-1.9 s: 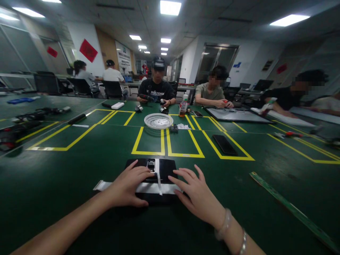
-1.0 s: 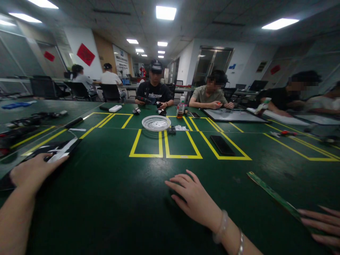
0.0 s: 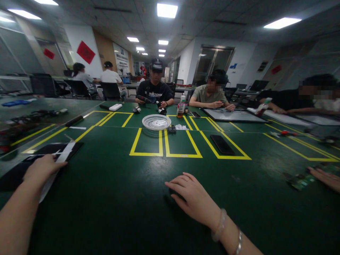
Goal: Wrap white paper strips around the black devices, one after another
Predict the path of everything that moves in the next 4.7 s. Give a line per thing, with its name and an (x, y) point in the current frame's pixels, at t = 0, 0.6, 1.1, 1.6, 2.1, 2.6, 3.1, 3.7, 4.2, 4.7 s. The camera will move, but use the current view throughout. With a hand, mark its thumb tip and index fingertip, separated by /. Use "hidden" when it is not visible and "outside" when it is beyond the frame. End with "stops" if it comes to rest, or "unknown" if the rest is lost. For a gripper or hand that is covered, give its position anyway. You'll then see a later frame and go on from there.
flat black plastic device: (38, 163) (38, 163) (38, 163) (78, 153) (104, 147) (150, 182) (149, 181) (149, 181) (149, 181) (146, 180)
white ribbon strip with tape tab: (56, 166) (129, 171) (137, 192) (134, 194) (130, 200) (133, 214) (139, 187) stops
left hand: (71, 162)/(57, 167) (125, 178)/(136, 165) (128, 192)/(139, 175) unknown
right hand: (175, 195)/(164, 184) (177, 193)/(166, 181) (173, 198)/(163, 188) (173, 201)/(162, 194) (173, 201)/(163, 198) (174, 212)/(163, 208) (176, 192)/(166, 186) (166, 204)/(160, 187) (167, 202)/(161, 188) (171, 194)/(164, 178)

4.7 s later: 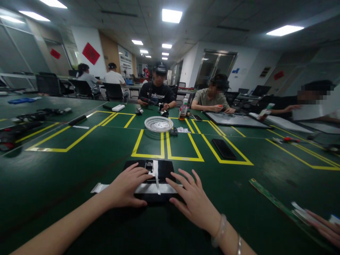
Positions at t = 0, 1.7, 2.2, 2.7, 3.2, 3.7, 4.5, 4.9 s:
flat black plastic device: (148, 182) (44, 164) (44, 164) (44, 164) (42, 163) (47, 161) (150, 186) (149, 185)
white ribbon strip with tape tab: (139, 188) (56, 166) (124, 170) (137, 194) (137, 199) (135, 199) (134, 217) (139, 195)
left hand: (145, 203)/(153, 177) (68, 161)/(54, 168) (125, 174)/(134, 162) (130, 195)/(139, 180) (79, 159)/(75, 166) (78, 157)/(80, 159) (148, 206)/(157, 181) (143, 184)/(154, 183)
right hand: (173, 198)/(166, 181) (174, 203)/(164, 184) (176, 200)/(166, 182) (172, 213)/(166, 201) (169, 218)/(165, 208) (173, 212)/(162, 202) (174, 218)/(162, 206) (178, 198)/(165, 192)

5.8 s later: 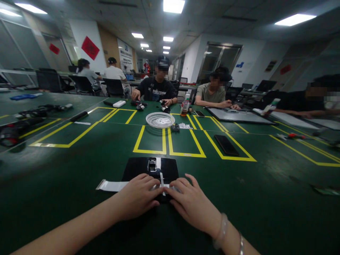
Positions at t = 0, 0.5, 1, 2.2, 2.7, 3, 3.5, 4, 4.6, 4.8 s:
flat black plastic device: (150, 181) (150, 181) (151, 181) (37, 159) (42, 161) stops
white ribbon strip with tape tab: (140, 188) (141, 188) (141, 188) (52, 159) (55, 159) (57, 159) (125, 161) (139, 186) stops
left hand: (157, 202)/(166, 189) (154, 199)/(156, 171) (153, 203)/(157, 172) (71, 152)/(60, 158) unknown
right hand: (174, 199)/(164, 189) (168, 206)/(162, 190) (168, 205)/(164, 192) (175, 200)/(164, 184) (176, 201)/(165, 186) (176, 201)/(165, 187) (175, 198)/(166, 182) (174, 206)/(166, 191) (175, 205)/(171, 201) (177, 200)/(168, 197)

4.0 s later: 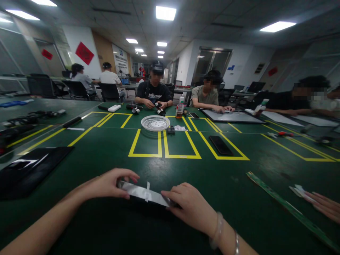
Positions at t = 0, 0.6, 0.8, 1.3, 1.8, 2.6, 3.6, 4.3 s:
flat black plastic device: (31, 171) (28, 170) (30, 169) (121, 158) (142, 176) (146, 182) (148, 187) (147, 187)
white ribbon strip with tape tab: (133, 191) (133, 193) (132, 192) (130, 201) (128, 211) (135, 209) (140, 194) (139, 195)
left hand: (128, 191)/(137, 176) (66, 160)/(52, 170) (65, 158)/(42, 161) (127, 171)/(125, 154) (144, 195)/(147, 172) (145, 197)/(149, 173) (141, 191)/(142, 189) (144, 204)/(149, 180)
right hand: (169, 209)/(161, 194) (170, 208)/(166, 204) (172, 203)/(163, 200) (173, 209)/(155, 209) (165, 222)/(159, 216) (171, 205)/(162, 201) (172, 197)/(163, 196) (169, 203)/(165, 198)

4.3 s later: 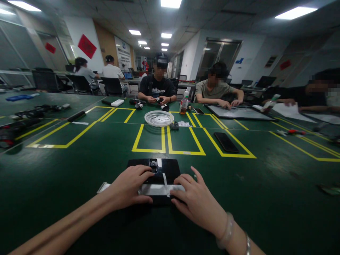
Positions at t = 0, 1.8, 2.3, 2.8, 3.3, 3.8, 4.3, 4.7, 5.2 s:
flat black plastic device: (152, 182) (42, 159) (42, 160) (42, 160) (42, 160) (42, 160) (43, 159) (120, 146) (155, 182)
white ribbon strip with tape tab: (143, 190) (56, 156) (74, 153) (91, 151) (138, 197) (131, 202) (131, 201) (131, 204) (130, 212)
left hand: (149, 199)/(154, 176) (73, 156)/(51, 168) unknown
right hand: (174, 199)/(170, 194) (178, 196)/(171, 189) (178, 197)/(171, 191) (177, 196)/(168, 187) (172, 205)/(163, 191) (171, 209)/(162, 200) (173, 209)/(162, 201) (173, 212)/(161, 204) (172, 216)/(161, 211)

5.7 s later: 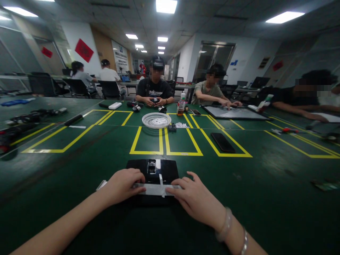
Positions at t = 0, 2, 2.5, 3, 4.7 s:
flat black plastic device: (151, 183) hidden (44, 162) (41, 163) (49, 161)
white ribbon strip with tape tab: (142, 189) hidden (60, 160) (61, 166) (139, 196)
right hand: (179, 194)/(166, 190) (173, 199)/(166, 193) (173, 200)/(166, 196) (173, 200)/(165, 196) (174, 206)/(161, 198)

